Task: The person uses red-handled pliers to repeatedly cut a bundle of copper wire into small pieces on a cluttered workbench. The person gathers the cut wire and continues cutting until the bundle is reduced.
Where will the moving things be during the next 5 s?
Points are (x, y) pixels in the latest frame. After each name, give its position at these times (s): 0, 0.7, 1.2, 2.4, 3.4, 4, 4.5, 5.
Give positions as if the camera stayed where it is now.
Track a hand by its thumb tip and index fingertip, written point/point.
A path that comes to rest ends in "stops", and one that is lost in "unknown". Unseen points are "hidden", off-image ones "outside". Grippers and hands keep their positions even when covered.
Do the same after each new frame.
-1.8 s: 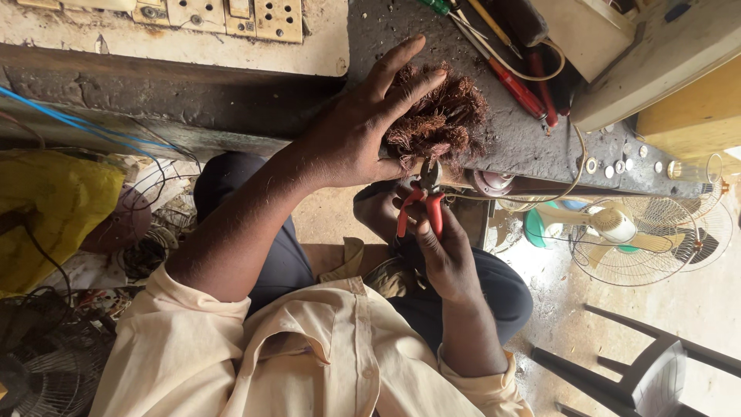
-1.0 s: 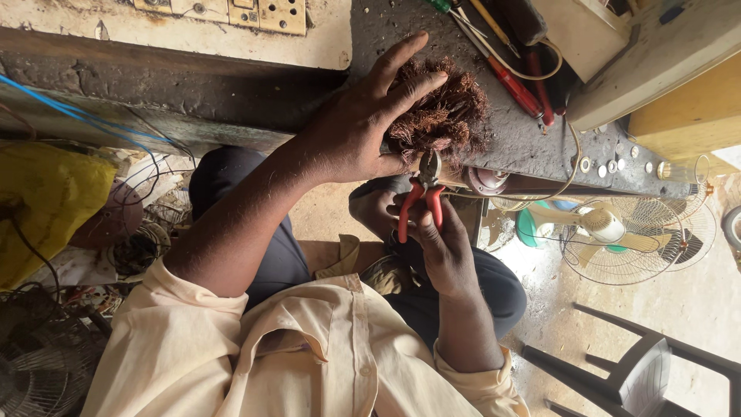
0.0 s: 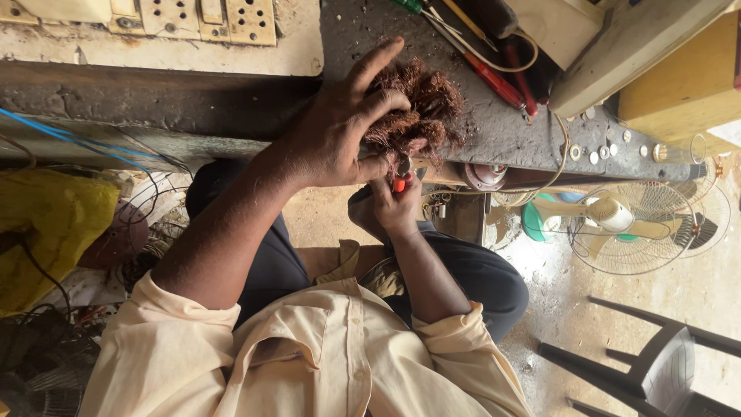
red-handled cutting pliers: (401, 178) (422, 178) (407, 171) (373, 174) (397, 171) (376, 175) (367, 174) (401, 180)
copper wire bundle on metal core: (411, 109) (418, 107) (425, 106) (435, 110) (422, 116) (426, 114) (431, 109) (426, 107)
left hand: (388, 160)/(400, 104) (416, 156)/(397, 97) (424, 131)/(414, 65) (407, 88)/(416, 82) (402, 95)/(410, 87) (401, 95)/(410, 89) (410, 91)/(416, 86) (403, 83)/(409, 81)
right hand: (370, 172)/(373, 170) (403, 198)/(399, 197) (388, 187)/(388, 181) (344, 184)/(351, 180) (397, 189)/(383, 174) (359, 178)/(349, 176) (346, 187)/(331, 170) (383, 206)/(387, 181)

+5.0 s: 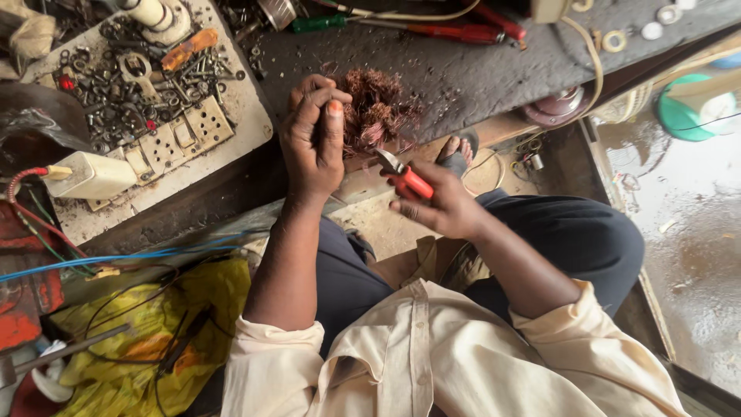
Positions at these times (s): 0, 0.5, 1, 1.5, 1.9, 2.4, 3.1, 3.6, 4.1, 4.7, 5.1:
red-handled cutting pliers: (405, 177) (418, 144) (434, 146) (444, 162) (439, 243) (419, 201) stops
copper wire bundle on metal core: (370, 112) (368, 109) (364, 117) (365, 116) (377, 125) (375, 127) (370, 130) (373, 129) (375, 129) (377, 128) (381, 129)
left hand: (336, 106)/(345, 98) (335, 82)/(351, 88) (329, 87)/(345, 88) (346, 104)/(354, 100) (356, 123)/(361, 116) (357, 125)/(361, 120) (360, 129)/(363, 120) (361, 129)/(366, 121) (361, 126)/(366, 120) stops
right hand: (396, 208)/(394, 183) (412, 167)/(430, 148) (431, 158)/(421, 154) (456, 182)/(428, 183) (442, 271)/(429, 247) (424, 238)/(414, 219) (443, 218)/(430, 204) (440, 212)/(429, 207) (421, 218)/(415, 206) (410, 221)/(407, 201) (401, 210)/(404, 193)

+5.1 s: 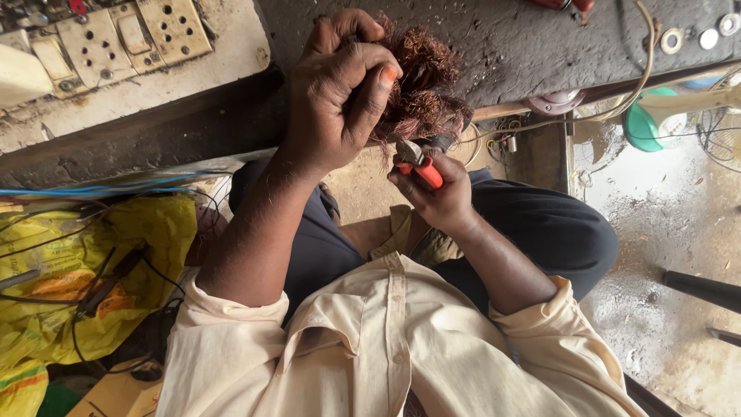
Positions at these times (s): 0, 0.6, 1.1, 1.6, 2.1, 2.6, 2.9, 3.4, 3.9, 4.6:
red-handled cutting pliers: (416, 167) (413, 166) (649, 152) (436, 209) (416, 173) (415, 170) (409, 164) (431, 204) (442, 207) (419, 233)
copper wire bundle on metal core: (412, 83) (407, 80) (409, 78) (404, 82) (399, 82) (400, 81) (396, 77) (397, 78) (395, 72) (381, 79)
left hand: (393, 69)/(393, 73) (381, 61)/(387, 64) (384, 59)/(389, 61) (387, 68)/(386, 67) (382, 69)/(383, 66) (384, 69)/(384, 65) (375, 59)/(378, 59) (381, 87)/(374, 76) (378, 135)/(369, 72) (422, 232)/(427, 203)
right hand: (393, 179)/(401, 161) (408, 190)/(399, 170) (622, 145)/(621, 132) (441, 229)/(427, 214) (418, 203)/(412, 186) (408, 192)/(402, 184) (394, 187)/(387, 177) (426, 223)/(402, 206) (443, 233)/(412, 214) (422, 257)/(406, 244)

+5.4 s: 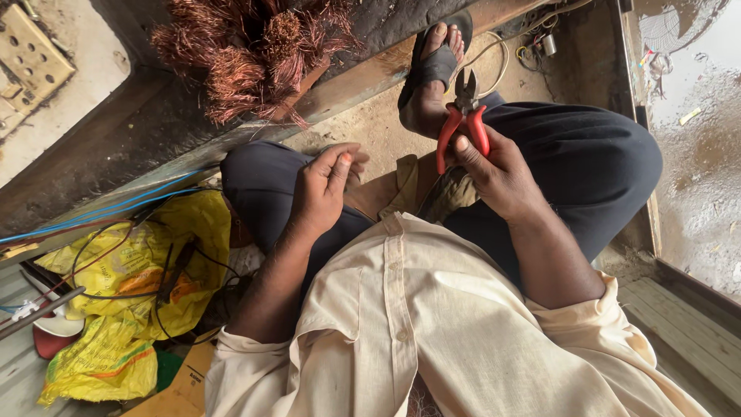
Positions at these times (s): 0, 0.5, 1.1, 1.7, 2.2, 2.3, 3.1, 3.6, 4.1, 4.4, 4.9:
red-handled cutting pliers: (464, 115) (466, 112) (440, 147) (370, 131) (364, 124) (362, 123) (364, 112) (367, 113) (357, 122) (359, 122) (358, 128)
copper wire bundle on metal core: (252, 51) (252, 51) (252, 51) (247, 43) (251, 42) (251, 40) (251, 47) (264, 42) (264, 47) (259, 46) (237, 69)
left hand: (350, 155)/(361, 147) (354, 158)/(359, 144) (228, 165)/(140, 86) (222, 94)/(220, 2) (238, 98)/(224, 6) (247, 101)/(222, 9) (230, 56)/(195, 2) (238, 55)/(202, 0) (246, 56)/(213, 2) (245, 61)/(211, 10) (209, 88)/(209, 34)
right hand: (461, 141)/(447, 124) (464, 134)/(451, 118) (429, 172)/(427, 143) (376, 167)/(369, 130) (369, 161)/(363, 122) (366, 159)/(359, 125) (341, 128)/(345, 117) (346, 120)/(345, 105) (348, 146)/(341, 129) (355, 150)/(350, 131) (344, 150)/(345, 132)

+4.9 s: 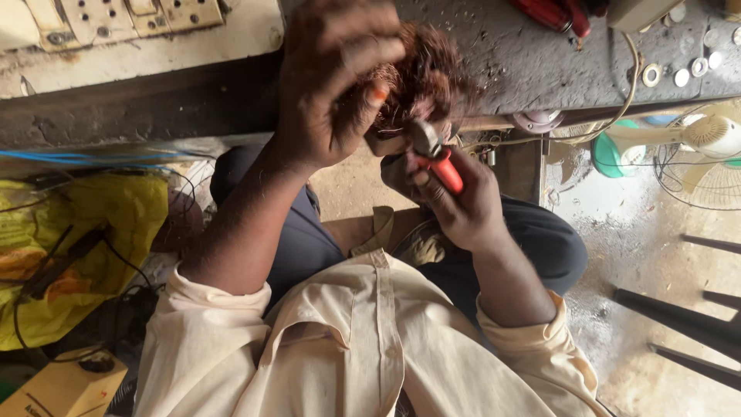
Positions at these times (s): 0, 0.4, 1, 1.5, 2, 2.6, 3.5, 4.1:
red-handled cutting pliers: (434, 160) (432, 142) (422, 148) (416, 142) (447, 132) (424, 154) (440, 173) (446, 168)
copper wire bundle on metal core: (415, 81) (419, 70) (434, 68) (431, 60) (424, 56) (424, 56) (421, 76) (419, 75)
left hand: (386, 86)/(393, 44) (406, 87)/(407, 48) (401, 53)/(407, 58) (398, 42)/(405, 39) (388, 37)/(394, 37) (389, 42)/(396, 41) (410, 83)/(414, 68) (408, 84)/(415, 72)
right hand: (418, 174)/(416, 159) (414, 163)/(417, 145) (408, 163)/(400, 152) (406, 163)/(405, 156) (445, 144)/(454, 146) (410, 179)/(430, 164) (445, 219)/(442, 192) (456, 204)/(446, 196)

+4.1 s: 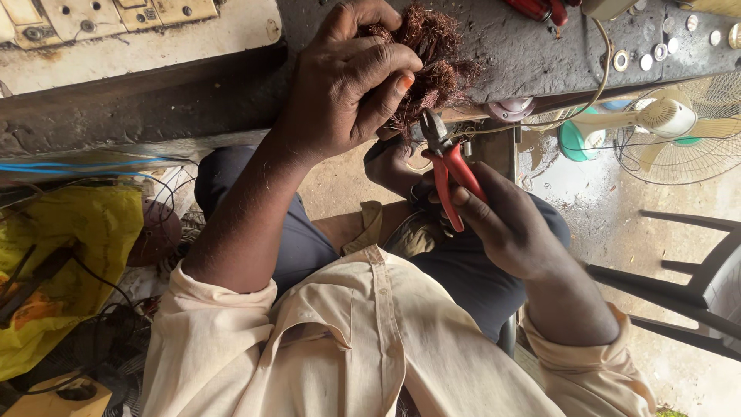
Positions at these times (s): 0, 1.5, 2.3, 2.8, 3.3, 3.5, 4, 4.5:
red-handled cutting pliers: (446, 159) (428, 154) (426, 148) (428, 147) (430, 149) (430, 147) (431, 146) (424, 145)
copper wire bundle on metal core: (421, 65) (436, 74) (441, 74) (439, 82) (436, 87) (435, 89) stops
left hand: (411, 75)/(417, 62) (398, 61)/(406, 63) (398, 65)/(411, 61) (393, 61)/(406, 66) unknown
right hand: (458, 194)/(445, 187) (410, 188)/(414, 148) (408, 171)/(410, 151) (407, 166)/(412, 142) (403, 157)/(407, 132) (402, 155)/(407, 129) (411, 164)/(415, 147) (387, 150)/(398, 136)

